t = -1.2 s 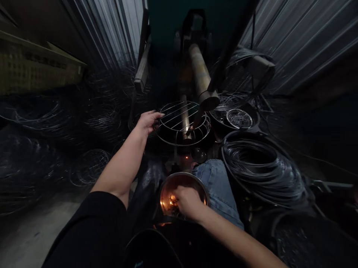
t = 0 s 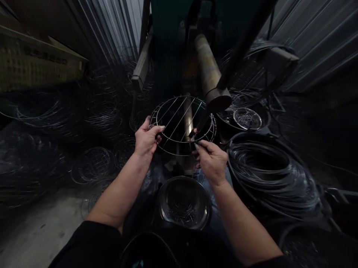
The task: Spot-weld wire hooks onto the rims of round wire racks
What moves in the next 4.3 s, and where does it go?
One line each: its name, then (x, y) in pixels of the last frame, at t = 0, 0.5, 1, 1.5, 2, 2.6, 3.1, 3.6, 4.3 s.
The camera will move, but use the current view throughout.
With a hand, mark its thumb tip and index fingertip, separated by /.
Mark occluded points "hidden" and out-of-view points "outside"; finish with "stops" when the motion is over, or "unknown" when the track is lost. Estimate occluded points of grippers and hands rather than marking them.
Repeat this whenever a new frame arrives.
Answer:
small wire hook: (195, 146) (195, 145) (194, 140) (195, 137) (194, 142) (197, 144) hidden hidden hidden
small wire hook: hidden hidden hidden hidden hidden hidden hidden (224, 185) (195, 148)
left hand: (163, 126)/(150, 115) (164, 125)/(151, 114) (164, 123)/(151, 111) (165, 121)/(152, 112) (166, 121)/(154, 113) (164, 118)/(157, 112) (156, 122)/(150, 116) (156, 124)/(147, 115) (162, 128)/(150, 117)
right hand: (196, 145)/(195, 143) (196, 144)/(196, 143) (197, 139)/(198, 139) (198, 135)/(197, 135) (196, 143)/(197, 142) (199, 150)/(200, 145) (173, 211)/(173, 205) (225, 183)/(225, 181) (198, 151)/(197, 149)

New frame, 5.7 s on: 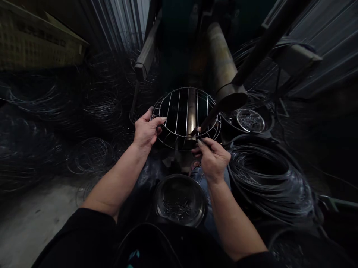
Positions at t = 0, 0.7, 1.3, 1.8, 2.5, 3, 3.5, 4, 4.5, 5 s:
small wire hook: hidden hidden hidden hidden hidden (181, 202) (201, 150) (197, 141) (198, 138) (195, 141)
right hand: (199, 141)/(199, 140) (199, 138)/(198, 137) (198, 140)/(198, 141) (198, 139)/(199, 140) (168, 194)/(169, 186) (184, 205)/(178, 203) (201, 156)/(200, 153) (199, 142)/(198, 141) (201, 139)/(200, 138) (199, 141)/(198, 139)

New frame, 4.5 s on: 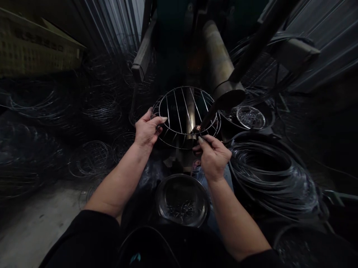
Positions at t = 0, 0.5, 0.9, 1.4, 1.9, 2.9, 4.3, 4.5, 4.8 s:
round wire rack: (186, 118) (187, 119) (188, 120) (191, 132) (183, 159) (186, 156) (198, 148) (197, 148) (195, 147)
steel bowl of wire hooks: (182, 201) (182, 201) (182, 201) (182, 201) (184, 201) (270, 149) (250, 152) stops
left hand: (166, 118)/(155, 106) (167, 118)/(155, 108) (168, 117)/(158, 107) (166, 131)/(156, 115) (157, 158)/(154, 133) (164, 155)/(164, 135) (172, 147)/(168, 139) (187, 161)/(181, 142) (192, 158)/(187, 144)
right hand: (201, 138)/(200, 137) (199, 140)/(198, 138) (199, 142)/(199, 140) (202, 170)/(200, 163) (204, 196)/(203, 180) (282, 154)/(281, 160) (218, 172)/(220, 165) (215, 169)/(216, 164) (214, 165)/(214, 160)

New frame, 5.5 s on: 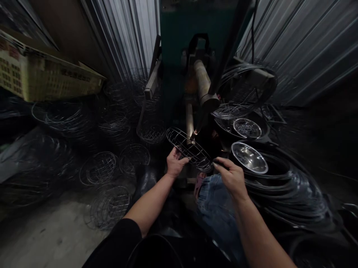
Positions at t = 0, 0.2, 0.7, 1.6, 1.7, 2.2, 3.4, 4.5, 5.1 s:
round wire rack: (190, 149) (190, 147) (193, 142) (194, 143) stops
left hand: (190, 158)/(181, 147) (191, 155)/(181, 144) (194, 151)/(183, 140) (195, 152)/(187, 142) (196, 152)/(188, 142) (196, 153)/(188, 143) (195, 153)/(188, 148) (193, 151)/(190, 148) (189, 150)/(189, 151)
right hand: (214, 163)/(213, 160) (214, 161)/(213, 158) (215, 155)/(216, 154) (217, 155)/(218, 153) (217, 155)/(219, 154) (217, 155)/(219, 152) (212, 149)/(214, 146) (210, 145)/(213, 142) (211, 152)/(212, 148)

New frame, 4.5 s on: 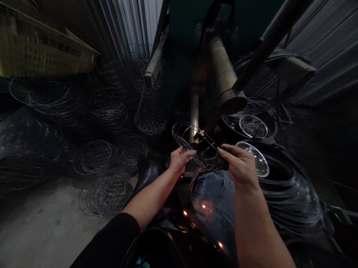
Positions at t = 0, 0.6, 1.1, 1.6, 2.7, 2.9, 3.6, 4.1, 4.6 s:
left hand: (196, 152)/(192, 147) (191, 150)/(190, 150) (191, 146)/(190, 149) (193, 147)/(194, 150) (204, 147)/(197, 141) (201, 144)/(194, 138) (198, 138)/(192, 135) (199, 139)/(192, 137) (190, 148)/(183, 138)
right hand: (217, 150)/(220, 145) (218, 157)/(219, 152) (212, 146)/(215, 142) (213, 146)/(215, 143) (214, 147)/(215, 146) (211, 143)/(211, 141) (207, 136)/(207, 134) (206, 136)/(207, 134) (213, 140)/(215, 135)

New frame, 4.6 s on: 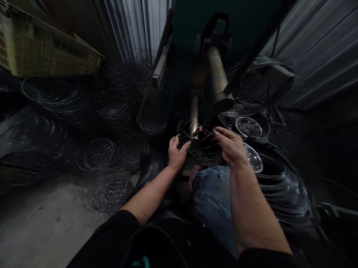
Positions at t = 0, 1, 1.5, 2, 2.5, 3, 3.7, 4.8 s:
left hand: (191, 142)/(184, 134) (190, 141)/(190, 147) (198, 136)/(192, 132) (197, 133)/(192, 132) (193, 137)/(186, 128) (200, 149)/(195, 142) (195, 157)/(190, 141) (195, 149)/(191, 139)
right hand: (212, 134)/(213, 131) (213, 142)/(215, 139) (211, 145)/(213, 143) (212, 142)/(214, 140) (214, 143)/(215, 140) (214, 146)/(217, 145) (220, 161)/(221, 155) (213, 140)/(215, 138)

